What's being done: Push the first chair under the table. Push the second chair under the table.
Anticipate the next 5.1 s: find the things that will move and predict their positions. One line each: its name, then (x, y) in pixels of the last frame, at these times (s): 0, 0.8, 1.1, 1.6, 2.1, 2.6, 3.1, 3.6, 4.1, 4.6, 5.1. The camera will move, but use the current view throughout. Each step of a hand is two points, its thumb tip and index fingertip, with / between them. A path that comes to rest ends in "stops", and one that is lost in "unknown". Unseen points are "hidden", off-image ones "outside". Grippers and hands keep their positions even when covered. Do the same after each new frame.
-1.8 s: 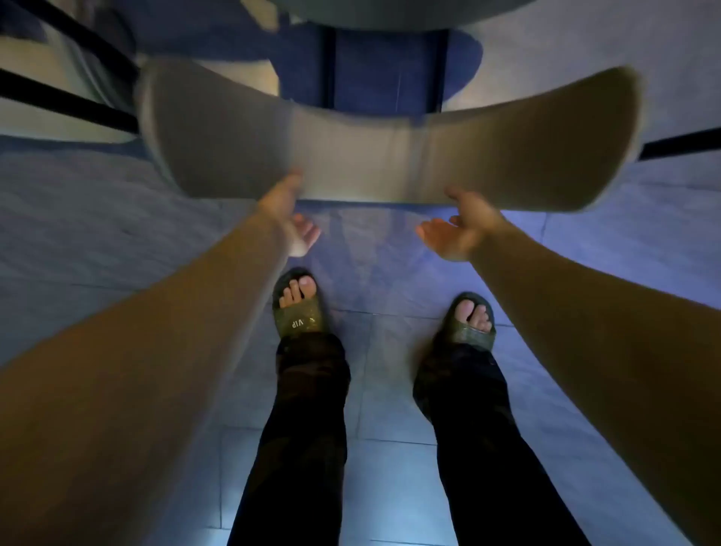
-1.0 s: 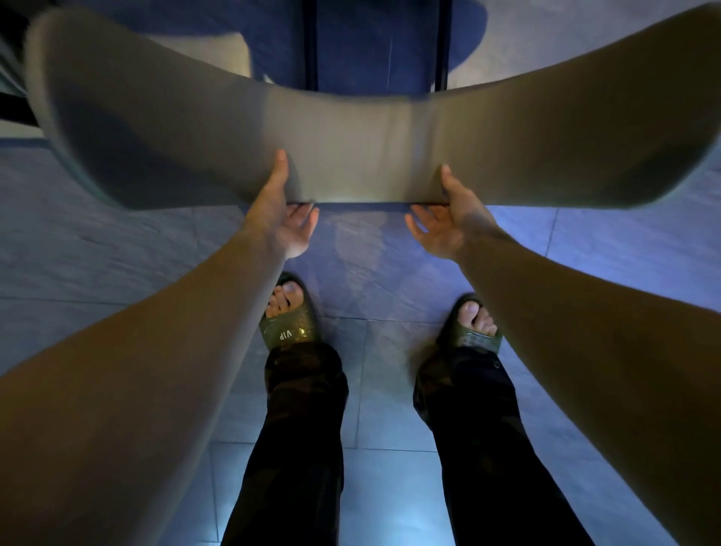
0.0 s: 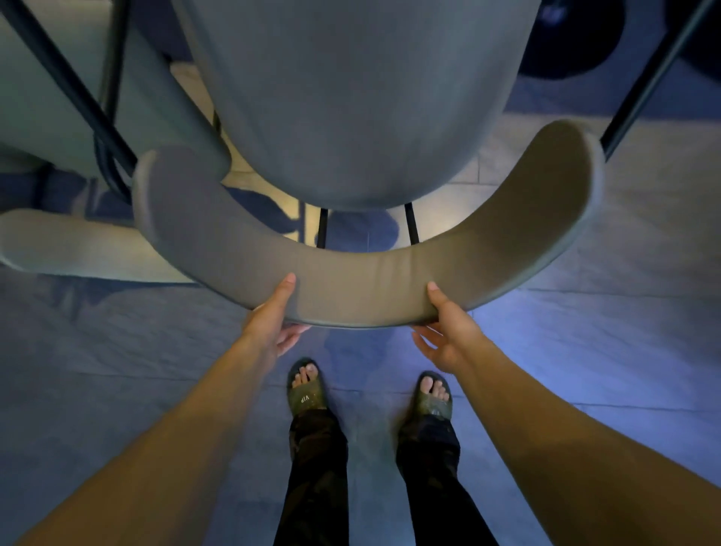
beige padded chair with black metal frame: (366, 158) (382, 36) (385, 14) outside outside (385, 14) (391, 21) (407, 24) stops
left hand: (294, 276)/(293, 293) (274, 203)/(264, 233) (269, 132)/(248, 169) outside/(232, 3) outside outside outside (137, 65)/(164, 105) outside outside (32, 277)/(30, 284)
right hand: (427, 285)/(427, 302) (526, 207)/(522, 244) (557, 148)/(545, 180) outside outside outside outside outside/(412, 102) outside outside (112, 265)/(97, 274)

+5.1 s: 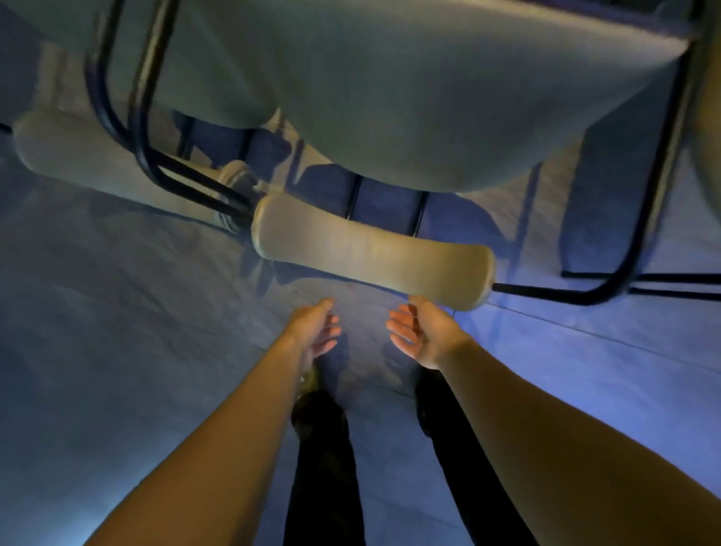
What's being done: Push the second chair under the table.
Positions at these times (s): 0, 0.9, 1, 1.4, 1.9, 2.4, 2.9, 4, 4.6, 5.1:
beige padded chair with black metal frame: (434, 135) (374, 249) (376, 248) (402, 173) (421, 92) outside outside outside outside outside
left hand: (334, 299)/(337, 311) (337, 248)/(341, 264) (338, 245)/(339, 263) (335, 252)/(339, 268) (318, 244)/(319, 267) (273, 176)/(262, 234) (225, 86)/(206, 148) outside outside outside
right hand: (407, 299)/(398, 310) (393, 265)/(384, 274) (395, 265)/(384, 275) (405, 274)/(391, 286) (421, 276)/(410, 291) (472, 239)/(455, 280) (497, 198)/(490, 236) outside outside outside/(633, 14)

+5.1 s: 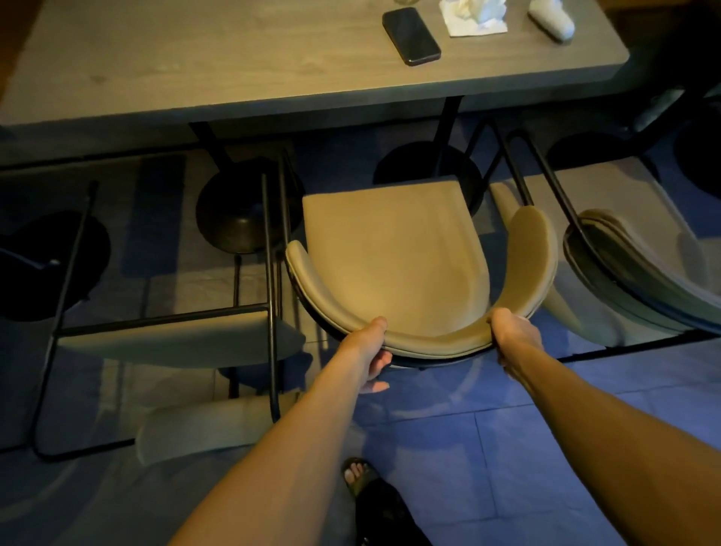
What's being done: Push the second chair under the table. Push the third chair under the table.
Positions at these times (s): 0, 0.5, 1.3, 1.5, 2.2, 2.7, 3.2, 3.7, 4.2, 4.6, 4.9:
beige padded chair with black metal frame: (400, 265) (424, 267) stops
beige padded chair with black metal frame: (180, 349) (180, 349) (180, 349) (180, 349) (244, 417) (220, 379) (182, 370) (138, 365) (91, 370) (109, 330) (115, 304)
left hand: (382, 320)/(388, 348) (262, 357)/(268, 378) (206, 439)/(211, 446) (219, 428)/(220, 441) (222, 427)/(229, 437) (202, 442)/(210, 452) (158, 462)/(173, 477) (108, 471)/(122, 482) (44, 475)/(65, 487) (48, 405)/(67, 413) (52, 359)/(70, 369)
right hand: (494, 318)/(492, 333) (419, 378)/(394, 392) (262, 440)/(253, 444) (268, 434)/(261, 442) (270, 424)/(273, 430) (258, 440)/(260, 447) (234, 460)/(239, 466) (207, 459)/(222, 470) (172, 457)/(188, 465) (164, 396)/(182, 394) (169, 352)/(182, 353)

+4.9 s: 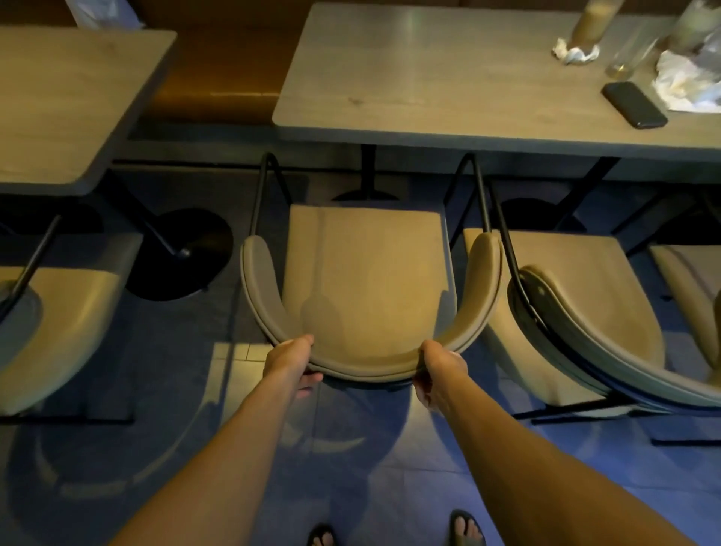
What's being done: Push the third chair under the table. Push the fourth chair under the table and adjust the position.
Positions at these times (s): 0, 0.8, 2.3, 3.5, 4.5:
beige padded chair with black metal frame: (580, 321) (580, 321) (585, 315) (590, 314) (594, 309)
beige padded chair with black metal frame: (367, 293) (371, 276) (365, 291) (363, 302) (353, 305)
left hand: (311, 333)/(311, 346) (316, 294)/(316, 309) (487, 306)/(476, 295) (501, 326)/(494, 325) (526, 279)/(494, 291)
right hand: (421, 347)/(420, 352) (422, 305)/(418, 320) (547, 306)/(552, 305) stops

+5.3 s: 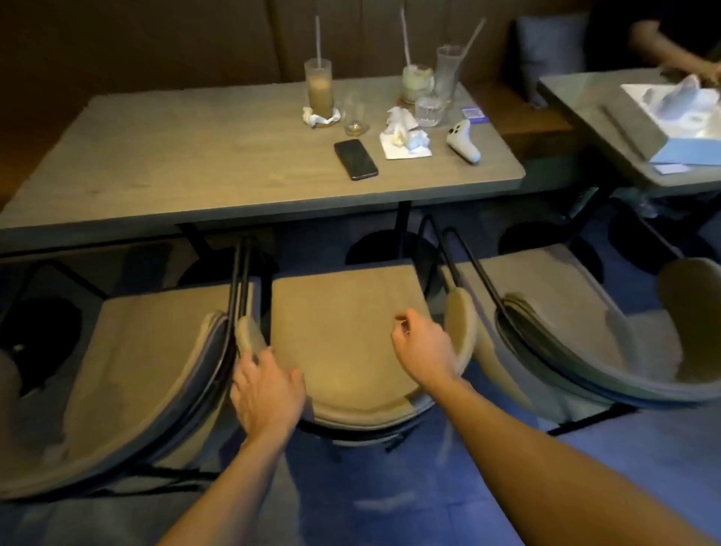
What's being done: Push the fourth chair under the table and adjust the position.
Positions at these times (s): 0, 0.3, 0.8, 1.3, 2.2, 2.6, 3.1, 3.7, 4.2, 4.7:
beige padded chair with black metal frame: (569, 326) (569, 326) (577, 329) (565, 318) (558, 312) (557, 312) (565, 314) (568, 311) (572, 312) (535, 323)
left hand: (294, 371)/(269, 354) (468, 341)/(443, 334) (484, 322)/(448, 329) (480, 324)/(449, 328) (482, 325)/(452, 327) (483, 323)/(452, 328) (483, 322)/(453, 327) (483, 322)/(451, 328) (490, 307)/(459, 325) (285, 342)/(282, 333)
right hand: (400, 324)/(398, 317) (528, 312)/(524, 311) (535, 328)/(540, 316) (521, 305)/(524, 304) (502, 305)/(508, 306) (502, 309)/(508, 307) (499, 309)/(507, 309) (498, 309)/(508, 311) (500, 307)/(514, 296) (444, 348)/(482, 332)

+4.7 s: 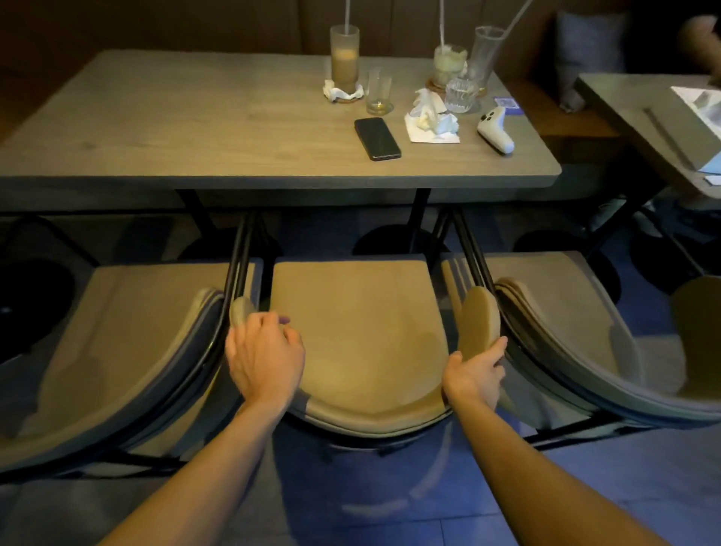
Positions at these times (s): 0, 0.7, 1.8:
left hand: (284, 328)/(282, 317) (260, 337)/(242, 354) (256, 308)/(186, 307)
right hand: (462, 352)/(506, 338) (469, 357)/(506, 341) (471, 316)/(530, 298)

